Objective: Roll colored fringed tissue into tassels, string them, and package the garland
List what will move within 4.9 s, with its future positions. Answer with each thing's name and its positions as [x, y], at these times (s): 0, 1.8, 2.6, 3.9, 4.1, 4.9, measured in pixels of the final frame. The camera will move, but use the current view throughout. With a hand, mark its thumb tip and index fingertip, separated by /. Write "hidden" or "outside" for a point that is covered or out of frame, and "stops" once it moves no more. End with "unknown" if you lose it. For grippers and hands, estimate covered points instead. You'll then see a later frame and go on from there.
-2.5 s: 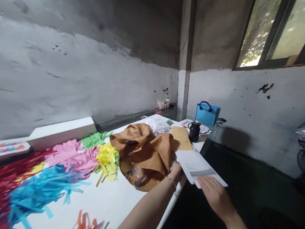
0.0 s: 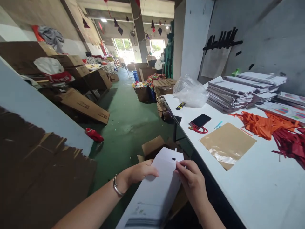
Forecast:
white printed garland package: [153, 194] hidden [166, 199] outside outside hidden
right hand: [179, 169]/[174, 163] [175, 179]/[173, 170] [191, 183]/[193, 173] outside outside unknown

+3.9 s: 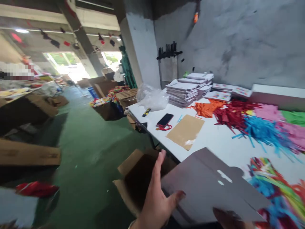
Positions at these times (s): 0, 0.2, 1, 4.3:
white printed garland package: [212, 194] [229, 211] outside outside
left hand: [187, 200]/[170, 162] [212, 198]/[212, 190] outside/[255, 202] outside
right hand: [205, 208]/[200, 190] [264, 227]/[262, 202] outside outside

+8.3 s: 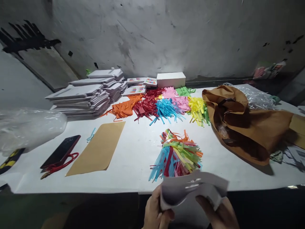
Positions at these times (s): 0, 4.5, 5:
white printed garland package: [192, 205] [175, 207] [177, 208]
left hand: [168, 213]/[169, 186] [149, 203]/[155, 204] [155, 194]/[163, 185]

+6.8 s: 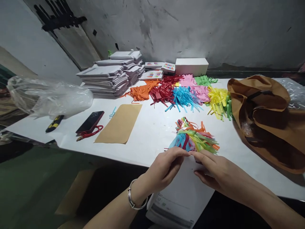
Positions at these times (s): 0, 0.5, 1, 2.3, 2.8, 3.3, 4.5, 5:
white printed garland package: [182, 194] [176, 192] [184, 191] [106, 185] [74, 188] [95, 187] [102, 194] [101, 199]
tan sheet of clear round stickers: [120, 123] [120, 123] [120, 123] [120, 123] [115, 126] [127, 142] [122, 143] [122, 143]
left hand: [179, 161]/[190, 157] [182, 157]/[192, 152] [186, 165]/[193, 152] [82, 173]/[91, 177] [85, 157]/[78, 178] [110, 165]/[111, 176] [114, 165]/[125, 179] [115, 167]/[123, 186]
right hand: [199, 169]/[187, 157] [199, 164]/[199, 165] [195, 170]/[201, 175] [125, 175]/[139, 177] [124, 143]/[118, 146] [113, 177]/[114, 170] [121, 164]/[117, 159] [120, 161]/[114, 159]

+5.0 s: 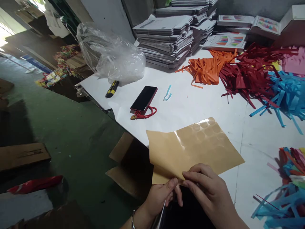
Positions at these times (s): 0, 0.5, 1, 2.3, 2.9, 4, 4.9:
white printed garland package: [161, 216] [159, 220] [160, 220] [167, 215] outside hidden hidden
tan sheet of clear round stickers: [192, 151] [190, 153] [201, 155] [208, 154] [206, 151] stops
left hand: [175, 177]/[181, 204] [172, 178]/[174, 209] [179, 173]/[179, 205] [180, 165]/[177, 199] [152, 180]/[159, 184] unknown
right hand: [189, 180]/[181, 175] [186, 180]/[182, 183] [195, 178]/[187, 178] [195, 178]/[189, 179] outside/[194, 198] unknown

